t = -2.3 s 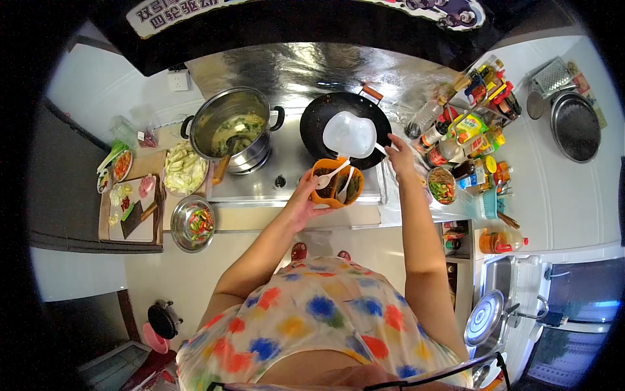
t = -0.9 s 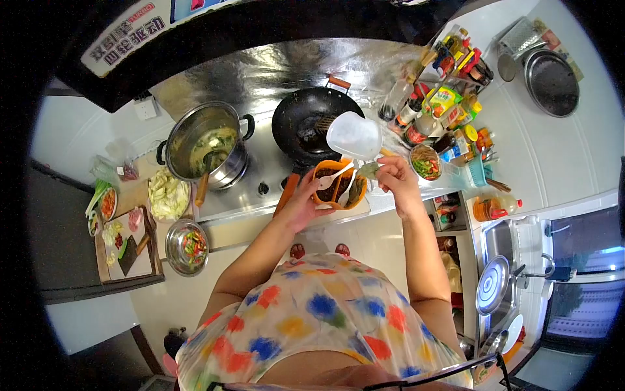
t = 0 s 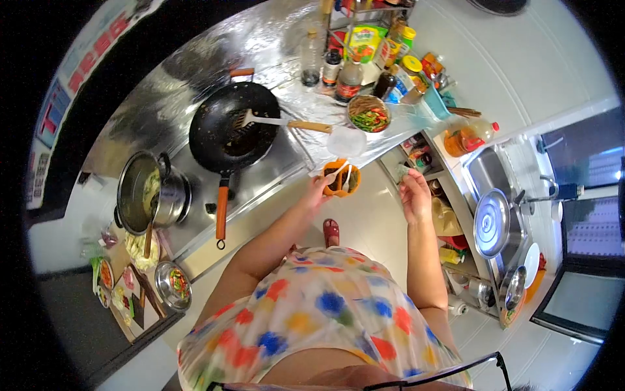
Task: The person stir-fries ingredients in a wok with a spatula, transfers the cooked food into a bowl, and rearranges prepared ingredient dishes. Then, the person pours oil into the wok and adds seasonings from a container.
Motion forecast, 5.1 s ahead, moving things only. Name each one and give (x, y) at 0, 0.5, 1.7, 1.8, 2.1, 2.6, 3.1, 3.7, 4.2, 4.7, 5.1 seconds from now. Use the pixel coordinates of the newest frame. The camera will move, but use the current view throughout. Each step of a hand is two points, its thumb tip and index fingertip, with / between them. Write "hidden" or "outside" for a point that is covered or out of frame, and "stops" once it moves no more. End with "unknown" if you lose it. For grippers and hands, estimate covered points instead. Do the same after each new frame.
orange spice container with hinged white lid: (341, 178) (334, 161) stops
dried green bay leaf: (402, 172) (405, 161) (350, 162) (352, 161) (355, 159) (357, 153) (357, 150) (364, 168) (361, 149) (342, 167) hidden
left hand: (329, 176)/(325, 175) (324, 162)/(320, 160) (343, 170)/(340, 167) (343, 171)/(339, 167) (351, 169)/(346, 165) (356, 161)/(352, 158) (354, 160)/(354, 157) (361, 175)/(361, 174) (334, 159)/(335, 157) (311, 172)/(314, 169) (304, 176)/(307, 174)
right hand: (407, 176)/(411, 171) (409, 167)/(412, 159) (357, 168)/(358, 156) (356, 167)/(356, 156) (355, 166)/(353, 162) (359, 159)/(358, 157) (360, 157)/(356, 157) (371, 171)/(368, 174) (367, 150)/(361, 149) (348, 158)/(347, 154) (349, 138)/(350, 134)

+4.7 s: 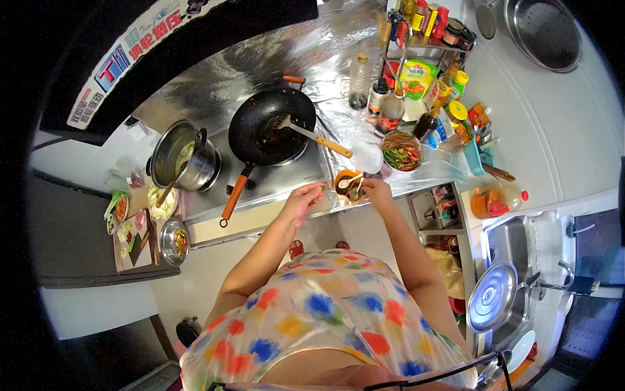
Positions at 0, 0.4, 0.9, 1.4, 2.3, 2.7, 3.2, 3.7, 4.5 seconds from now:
orange spice container with hinged white lid: (351, 185) (352, 184) (366, 183) (363, 183) (441, 82) (422, 85) (414, 99) stops
metal spatula with wooden handle: (312, 136) (312, 136) (312, 136) (312, 136) (312, 136) (312, 136) (312, 136) (312, 136) (296, 133)
left hand: (319, 189)/(324, 187) (312, 190)/(316, 189) (316, 193)/(318, 191) (317, 194)/(319, 192) (335, 148)/(336, 142) (366, 134)/(363, 131) (400, 140)/(397, 138) (400, 139)/(399, 135) (234, 187)/(231, 183)
right hand: (365, 187)/(365, 183) (372, 168)/(375, 165) (389, 184)/(391, 174) (361, 198)/(373, 177) (436, 96)/(457, 82) (418, 86)/(433, 79) (420, 99)/(426, 92) (453, 127)/(456, 126) (320, 156)/(317, 140)

